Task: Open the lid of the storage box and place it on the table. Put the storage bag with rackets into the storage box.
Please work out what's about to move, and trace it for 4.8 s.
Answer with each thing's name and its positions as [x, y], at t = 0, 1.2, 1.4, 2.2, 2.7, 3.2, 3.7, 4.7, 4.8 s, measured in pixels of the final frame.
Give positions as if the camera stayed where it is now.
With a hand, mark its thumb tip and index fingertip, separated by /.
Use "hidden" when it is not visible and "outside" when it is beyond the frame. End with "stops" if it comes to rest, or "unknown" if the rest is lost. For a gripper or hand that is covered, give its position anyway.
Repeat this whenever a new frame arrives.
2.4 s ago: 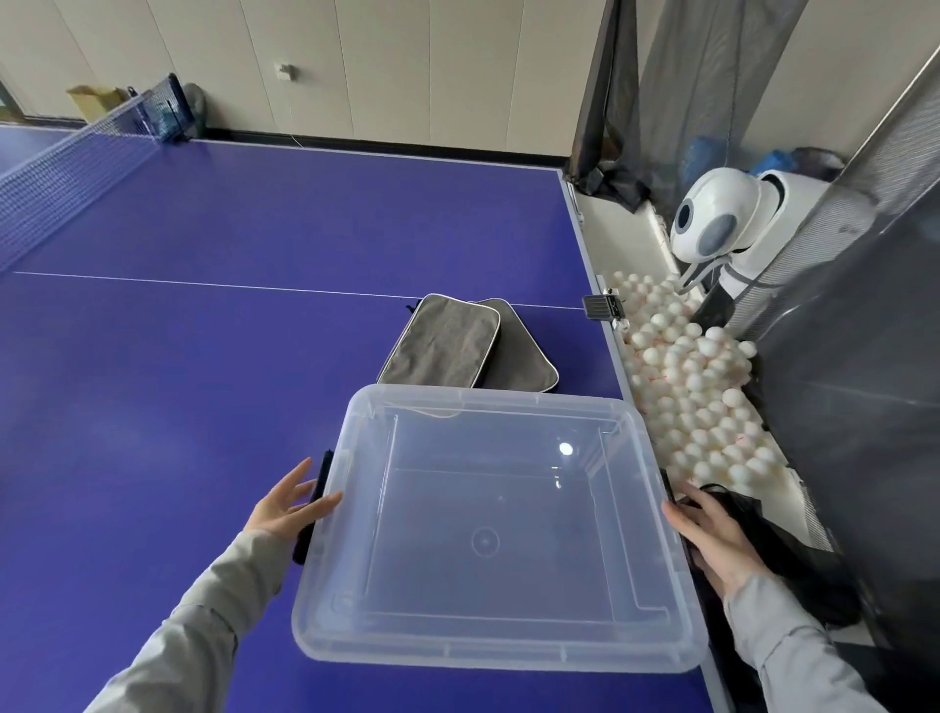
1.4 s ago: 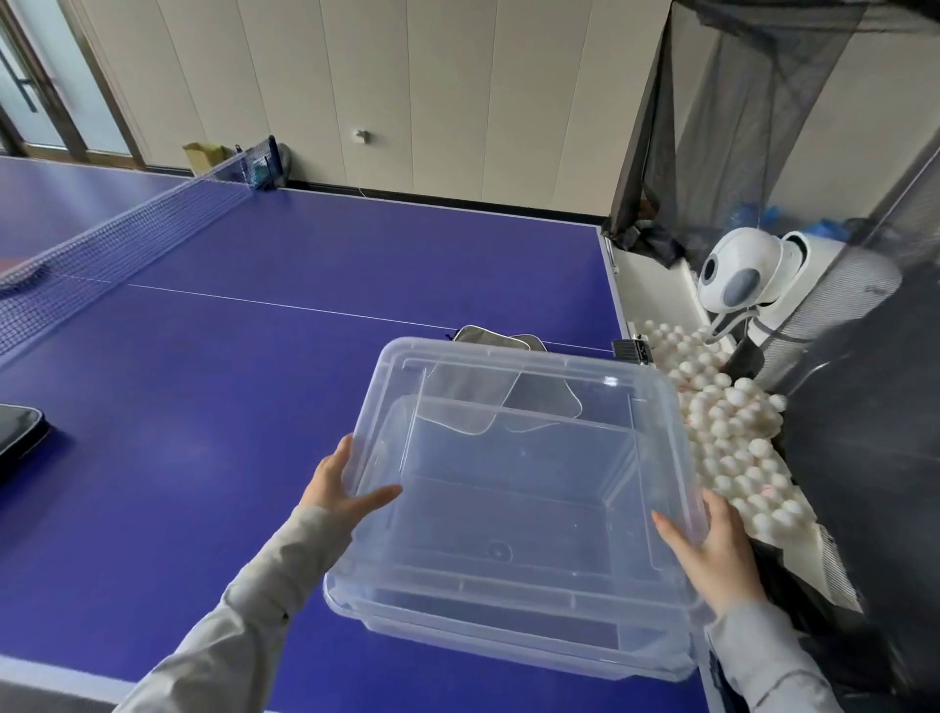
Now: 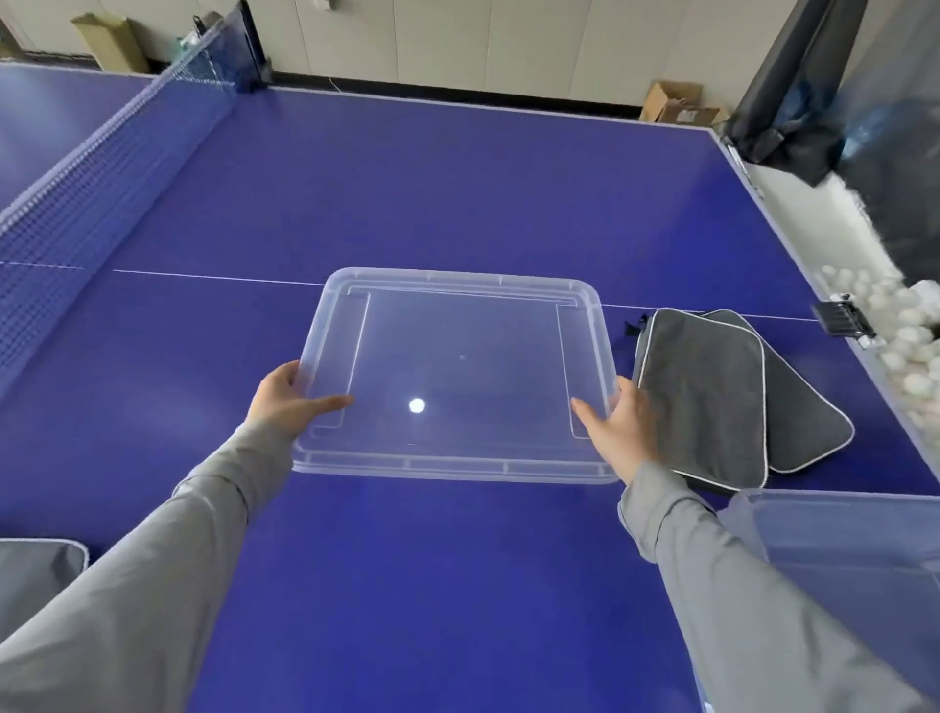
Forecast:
clear plastic box lid: [460, 372] [421, 372] stops
gray racket bag with white piping: [32, 576] [32, 576] [32, 576] [32, 576] [32, 576] [8, 689] [17, 677] outside outside
left hand: [352, 399]/[325, 372] [360, 472]/[317, 425] [355, 557]/[310, 501] outside outside outside outside outside outside
right hand: [574, 398]/[615, 379] [540, 476]/[573, 440] [515, 548]/[541, 493] outside/[322, 632] outside/[113, 650] outside/[41, 669] outside/[39, 639] outside unknown

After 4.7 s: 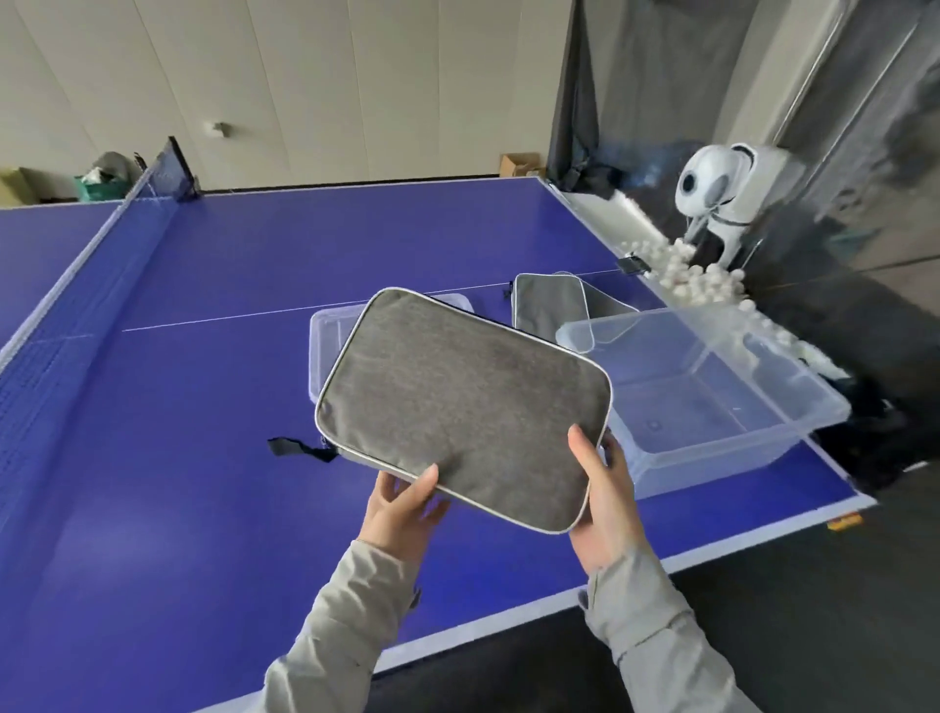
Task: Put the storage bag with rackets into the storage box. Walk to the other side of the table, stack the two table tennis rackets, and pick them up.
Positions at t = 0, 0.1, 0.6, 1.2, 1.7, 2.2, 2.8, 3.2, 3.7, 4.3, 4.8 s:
gray racket bag with white piping: [464, 409] [530, 404] [648, 375] [709, 328] [691, 368] [676, 401] [672, 410] [664, 413] [664, 413] [664, 413] hidden
left hand: [446, 478]/[430, 450] [441, 464]/[439, 450] [562, 379]/[532, 349] [642, 352]/[605, 333] [661, 392]/[607, 376] [647, 426]/[603, 419] [637, 436]/[590, 428] [644, 384]/[609, 359] [590, 365]/[544, 346] outside outside
right hand: [567, 429]/[571, 417] [640, 424]/[633, 412] [754, 362]/[740, 359] [783, 305]/[770, 304] [735, 350]/[727, 349] [713, 404]/[710, 394] [704, 411]/[710, 397] [700, 358]/[697, 339] [612, 345]/[595, 319] [512, 663]/[470, 627] outside

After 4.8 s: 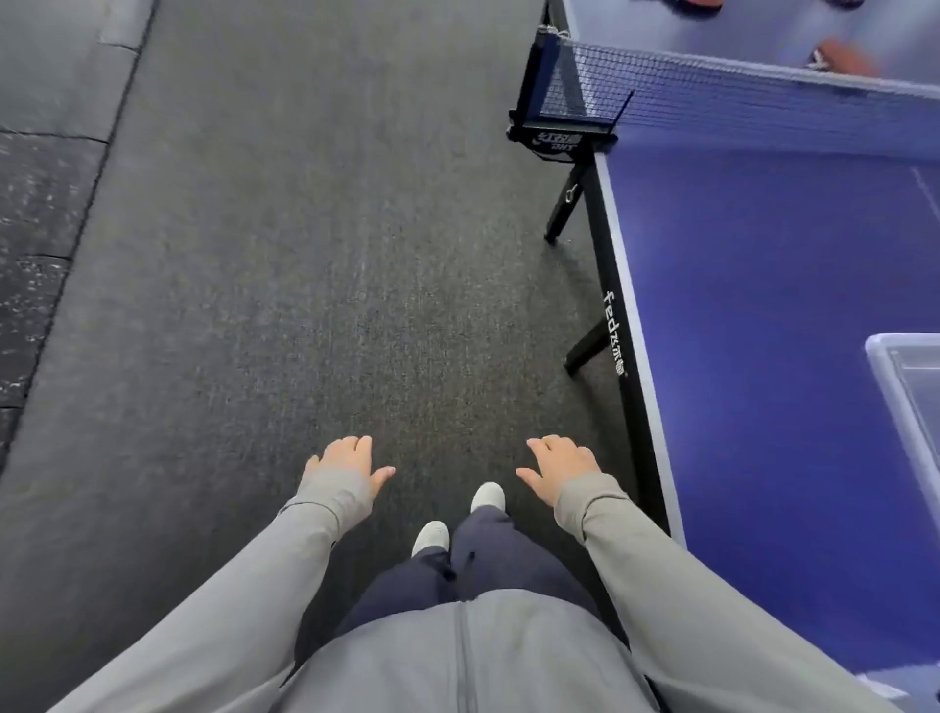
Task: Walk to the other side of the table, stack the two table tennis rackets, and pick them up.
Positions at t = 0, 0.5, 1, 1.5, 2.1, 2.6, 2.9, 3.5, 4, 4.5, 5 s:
red racket with red-black handle: [698, 4] [698, 4] [698, 4] [698, 4] [698, 4] [698, 4] [698, 4] [698, 4] outside outside outside
red racket with gray-black handle: [843, 59] [843, 59] [843, 59] [843, 59] [843, 59] [843, 59] [843, 59] [843, 59] [843, 59] [852, 50] [757, 24]
left hand: [390, 462]/[365, 439] [373, 341]/[345, 325] [304, 219]/[284, 213] [284, 110]/[271, 112] [410, 18]/[406, 16] outside outside outside outside outside outside
right hand: [519, 466]/[531, 442] [464, 329]/[475, 316] [420, 224]/[435, 224] [388, 124]/[408, 132] [479, 63]/[496, 82] [539, 31]/[551, 57] [593, 14]/[604, 38] [729, 40]/[747, 59] [802, 58]/[820, 77] [818, 58]/[816, 76] [707, 37]/[703, 41]

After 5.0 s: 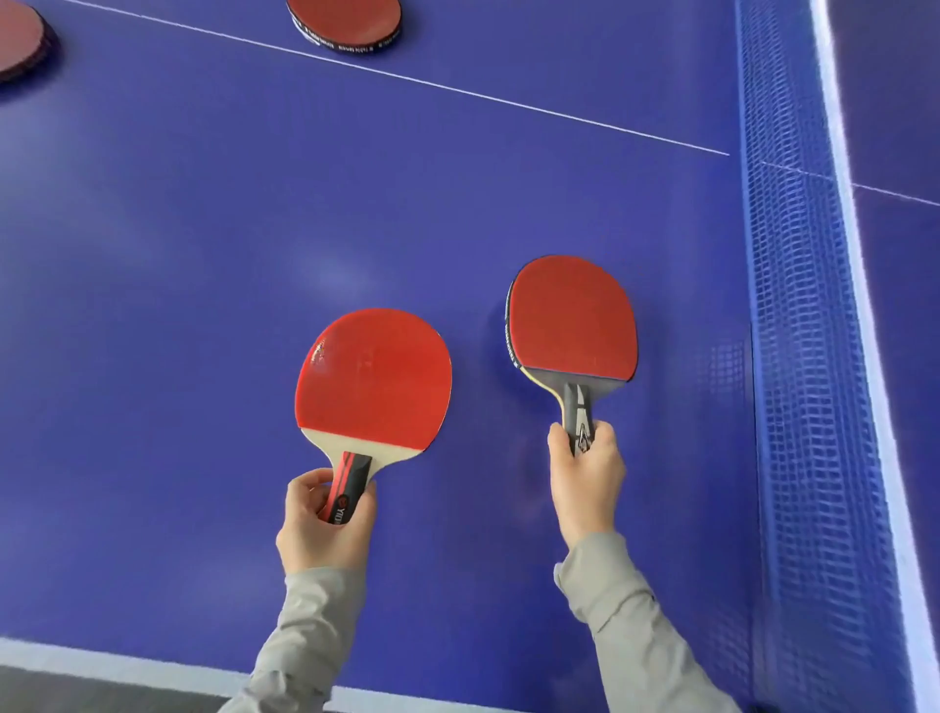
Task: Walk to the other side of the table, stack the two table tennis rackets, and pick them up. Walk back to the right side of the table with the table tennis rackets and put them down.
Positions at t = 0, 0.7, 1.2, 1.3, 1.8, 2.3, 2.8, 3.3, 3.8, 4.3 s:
red racket with red-black handle: [373, 391] [420, 429] [379, 439] [376, 449] [368, 445] hidden hidden hidden hidden hidden
red racket with gray-black handle: [573, 329] [533, 457] [443, 434] [443, 430] [439, 431] [440, 436] [496, 541] outside outside outside
left hand: [367, 480]/[340, 480] [431, 579]/[417, 517] [408, 592]/[415, 514] [404, 594]/[416, 514] [420, 588]/[416, 511] [413, 537]/[413, 539] [433, 660]/[438, 649] outside outside outside
right hand: [557, 425]/[567, 438] [500, 563]/[514, 580] [412, 530]/[435, 546] [408, 532]/[429, 545] [442, 537]/[455, 530] [533, 657]/[576, 606] outside outside outside outside

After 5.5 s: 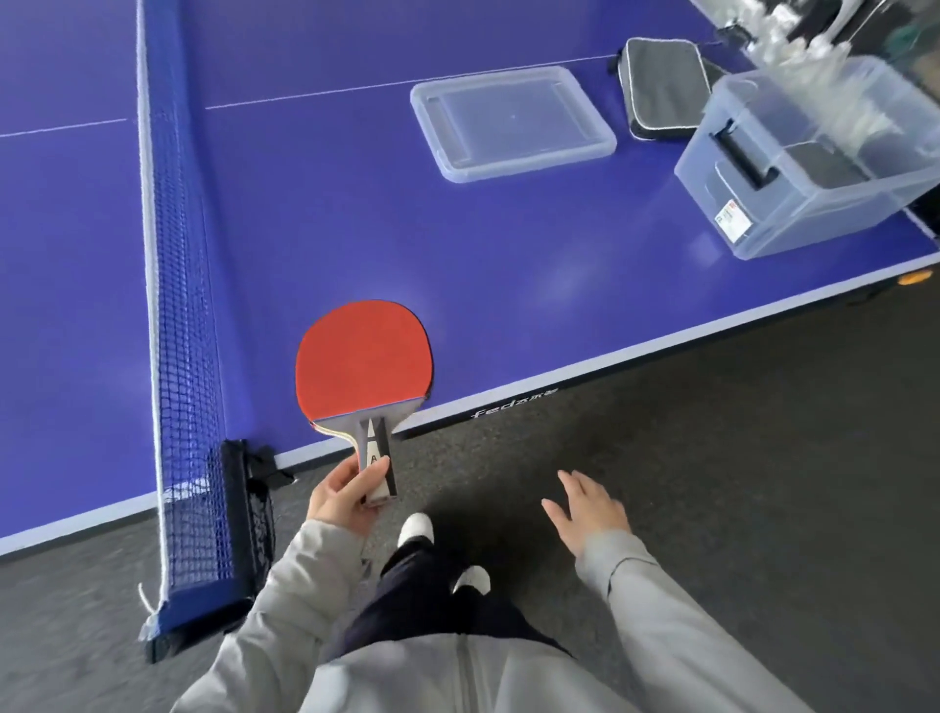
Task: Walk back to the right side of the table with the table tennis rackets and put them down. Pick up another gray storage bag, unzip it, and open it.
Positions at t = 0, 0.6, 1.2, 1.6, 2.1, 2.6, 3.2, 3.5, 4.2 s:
red racket with gray-black handle: [364, 370] [304, 309] [287, 303] [284, 308] stops
left hand: [385, 465]/[389, 464] [335, 374]/[334, 370] [312, 365]/[312, 363] [302, 370]/[294, 372] [308, 373]/[302, 372] [304, 377]/[268, 368] [453, 316]/[431, 285] [522, 294]/[502, 261] [734, 192]/[694, 171]
right hand: [546, 496]/[561, 466] [509, 371]/[521, 346] [454, 332]/[462, 303] [459, 342]/[464, 309] [459, 347]/[462, 309] [459, 347]/[463, 307] [533, 325]/[549, 295] [614, 314]/[636, 287] [876, 256]/[898, 228]

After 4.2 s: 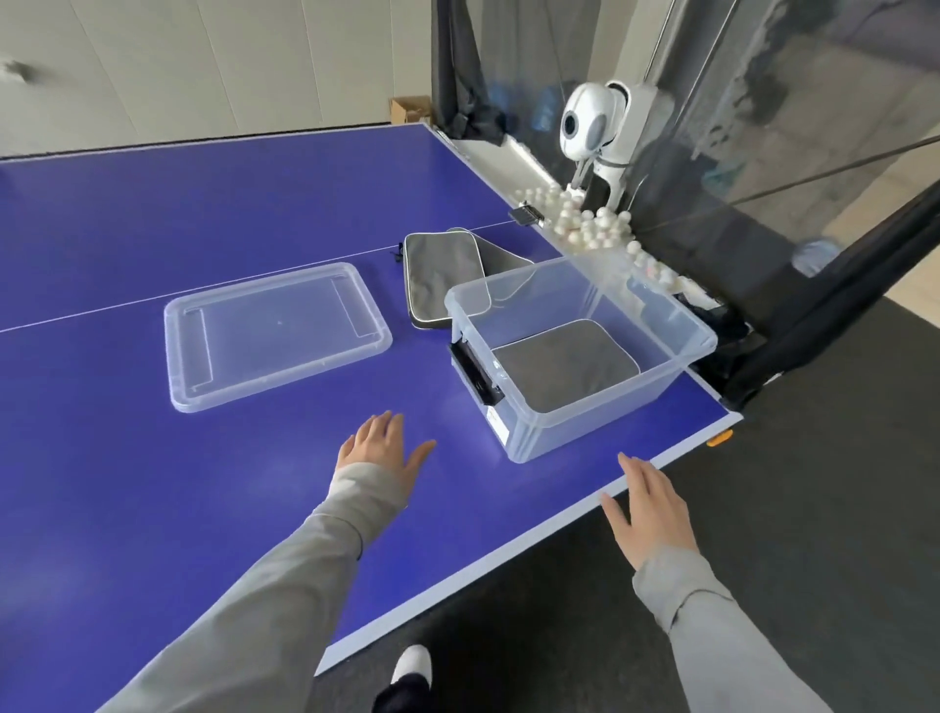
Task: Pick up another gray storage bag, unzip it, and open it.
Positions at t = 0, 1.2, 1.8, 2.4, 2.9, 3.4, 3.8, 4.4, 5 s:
gray racket bag with white piping: [444, 275] [444, 275] [439, 273] [480, 196] [279, 349] [79, 476] [74, 504] [89, 519] [59, 475]
left hand: [427, 439]/[396, 409] [478, 298]/[444, 290] [477, 296]/[442, 289] [433, 285]/[412, 282] [205, 346]/[198, 341] [55, 477]/[17, 445] [45, 502]/outside outside outside
right hand: [601, 491]/[622, 450] [498, 250]/[508, 259] [458, 256]/[474, 253] [514, 173]/[512, 168] [324, 331]/[330, 305] [2, 375]/[8, 376] [64, 389]/[48, 393] [210, 391]/[203, 393] [200, 503]/[192, 506]

